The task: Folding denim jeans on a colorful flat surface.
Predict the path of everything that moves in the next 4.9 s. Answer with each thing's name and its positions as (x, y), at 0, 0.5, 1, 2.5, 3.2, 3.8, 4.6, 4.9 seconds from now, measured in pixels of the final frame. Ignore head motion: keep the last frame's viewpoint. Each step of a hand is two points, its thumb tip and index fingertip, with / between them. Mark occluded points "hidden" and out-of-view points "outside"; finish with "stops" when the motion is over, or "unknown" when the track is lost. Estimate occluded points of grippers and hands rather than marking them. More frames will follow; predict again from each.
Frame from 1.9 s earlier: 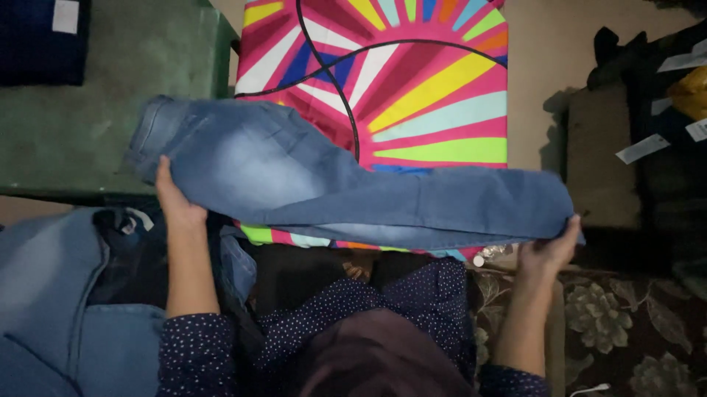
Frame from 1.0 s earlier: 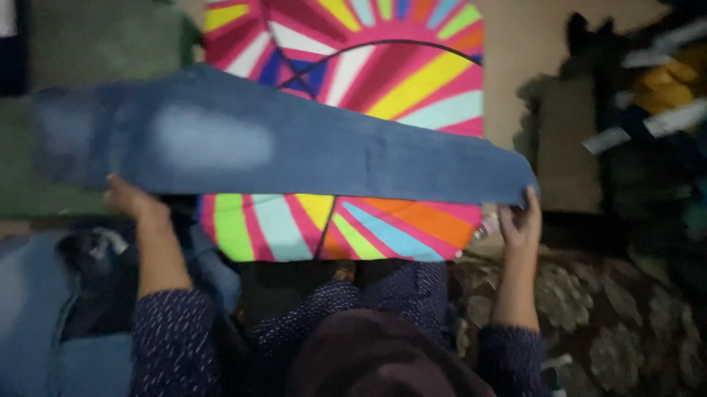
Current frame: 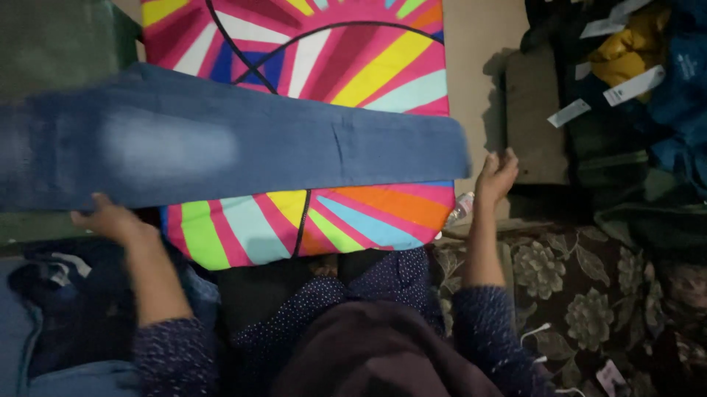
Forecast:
faded blue denim jeans: (237, 143) (218, 150) (217, 147) (224, 149) (219, 144) (206, 145) (224, 144) (227, 142)
left hand: (99, 197)/(78, 201) (252, 150)/(230, 126) (171, 89)/(163, 72) (153, 95)/(140, 91) (96, 118)/(50, 104) (242, 132)/(217, 105) (230, 134)/(209, 104) (167, 96)/(160, 70)
right hand: (485, 155)/(494, 149) (301, 166)/(299, 132) (365, 132)/(380, 103) (370, 130)/(383, 104) (372, 128)/(382, 101) (338, 133)/(348, 108) (376, 132)/(392, 103) (377, 133)/(392, 106)

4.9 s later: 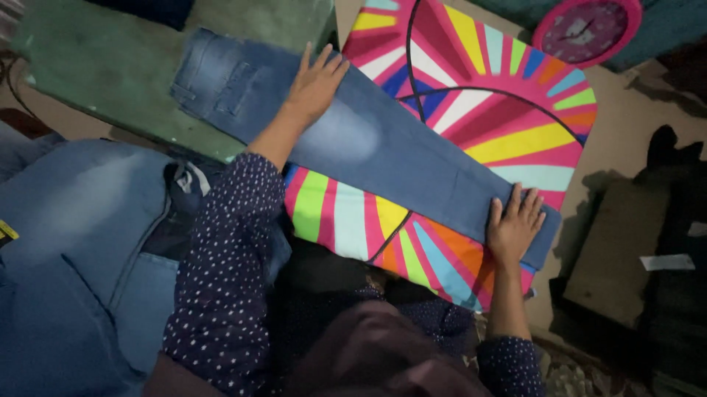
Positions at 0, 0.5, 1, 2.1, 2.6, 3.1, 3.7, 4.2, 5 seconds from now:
left hand: (339, 84)/(345, 63) (319, 83)/(317, 55) (263, 95)/(232, 74) (330, 110)/(316, 77) (257, 87)/(224, 71) (396, 146)/(394, 120) (395, 143)/(393, 118) (442, 208)/(442, 176) (536, 302)/(552, 269)
right hand: (494, 201)/(520, 185) (495, 200)/(520, 183) (495, 199)/(520, 184) (494, 198)/(519, 182) (497, 197)/(521, 182) (424, 185)/(442, 161) (526, 219)/(551, 200) (567, 231)/(562, 225) (611, 284)/(606, 280)

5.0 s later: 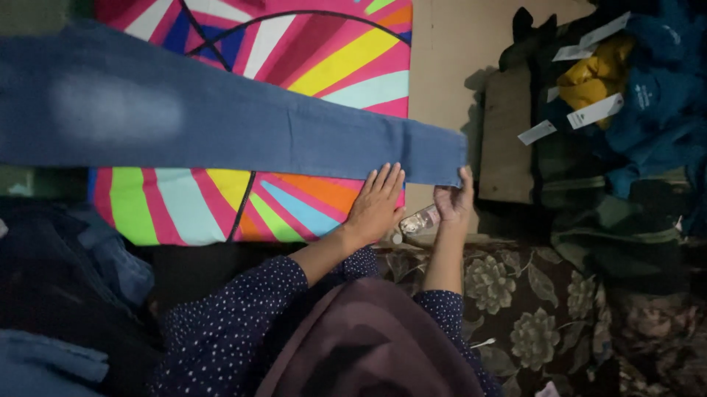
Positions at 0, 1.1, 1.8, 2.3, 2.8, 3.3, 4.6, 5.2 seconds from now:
faded blue denim jeans: (188, 116) (186, 120) (173, 122) (172, 121) (175, 119) (174, 121) (176, 122) (177, 130)
left hand: (402, 208)/(401, 172) (419, 199)/(404, 167) (396, 164)/(396, 176) (396, 168)/(398, 184) (374, 159)/(380, 167) (363, 157)/(367, 161) (399, 183)/(393, 172) (362, 195)/(348, 168)
right hand: (462, 166)/(458, 164) (428, 109)/(410, 109) (383, 109)/(378, 110) (374, 117)/(380, 113) (384, 111)/(385, 111) (374, 107)/(377, 107) (398, 120)/(397, 104) (408, 126)/(385, 99)

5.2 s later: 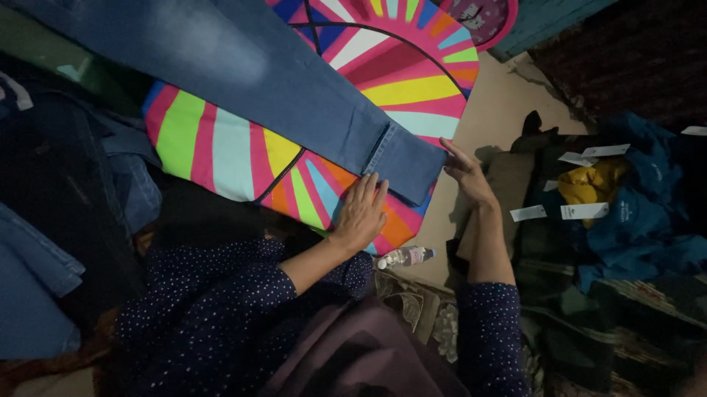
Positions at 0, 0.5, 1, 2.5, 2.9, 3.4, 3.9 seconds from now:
faded blue denim jeans: (254, 72) (252, 69) (225, 50) (219, 51) (223, 44) (222, 46) (182, 17)
left hand: (384, 210)/(384, 181) (384, 200)/(378, 170) (358, 161)/(351, 167) (363, 176)/(359, 167) (353, 176)/(356, 156) (344, 168)/(342, 145) (286, 107)/(268, 109)
right hand: (448, 171)/(441, 140) (438, 148)/(435, 134) (370, 97)/(363, 102) (389, 122)/(386, 110) (388, 124)/(383, 106) (383, 114)/(388, 99) (303, 35)/(303, 15)

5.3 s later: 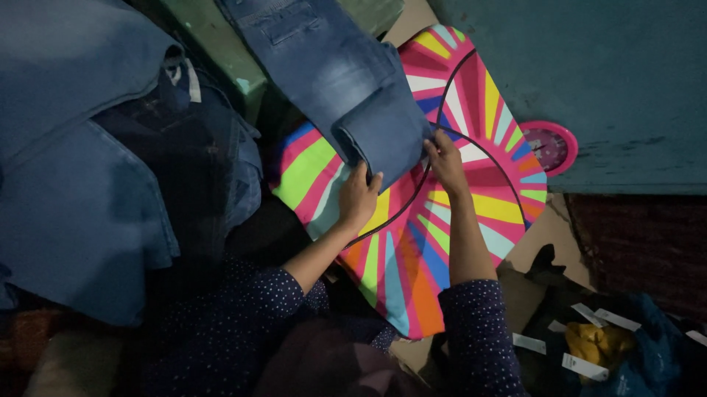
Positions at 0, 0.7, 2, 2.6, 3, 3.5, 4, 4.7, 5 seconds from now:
faded blue denim jeans: (345, 86) (346, 85) (364, 72) (382, 153) (384, 152) (382, 150) (381, 147) (377, 135) (369, 142)
left hand: (382, 175)/(372, 171) (379, 169)/(369, 159) (343, 166)/(343, 165) (355, 180)/(342, 175) (388, 209)/(381, 209) (395, 201)/(388, 191) (386, 194)/(381, 188) (335, 148)/(324, 139) (298, 103)/(300, 110)
right hand: (423, 144)/(424, 139) (424, 137)/(427, 134) (435, 111)/(448, 109) (447, 236)/(458, 236) (474, 220)/(475, 214) (466, 209)/(467, 208) (464, 198)/(462, 192) (419, 104)/(415, 95) (376, 68)/(376, 65)

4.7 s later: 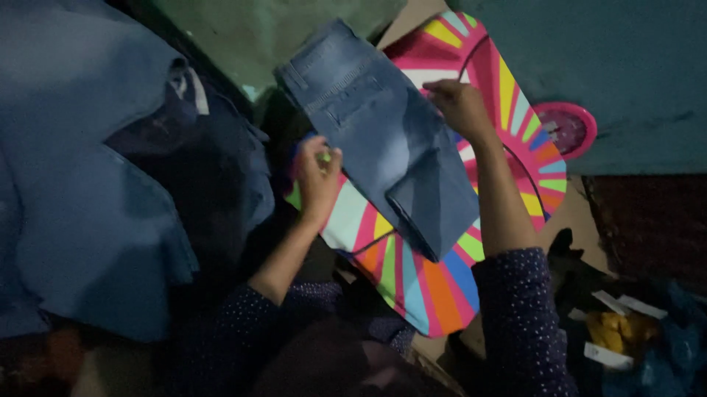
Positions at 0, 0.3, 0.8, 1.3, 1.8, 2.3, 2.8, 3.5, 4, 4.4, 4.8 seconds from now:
faded blue denim jeans: (384, 138) (376, 142) (384, 119) (427, 182) (424, 180) (426, 181) (415, 181) (424, 176) (422, 182) (425, 182) (428, 185)
left hand: (340, 153)/(328, 143) (299, 103)/(302, 110) (324, 92)/(322, 98) (426, 243)/(437, 230) (416, 230)/(410, 234) (393, 215)/(386, 216) (378, 181)/(371, 191) (367, 186)/(366, 189) (395, 220)/(386, 222) (415, 235)/(408, 238) (412, 239)/(407, 241)
right hand: (428, 101)/(424, 90) (381, 60)/(381, 55) (414, 52)/(406, 40) (489, 176)/(486, 165) (484, 192)/(482, 193) (475, 174)/(479, 161) (433, 124)/(440, 126) (476, 158)/(482, 155) (483, 193)/(496, 197) (485, 202)/(489, 212) (485, 205)/(486, 212)

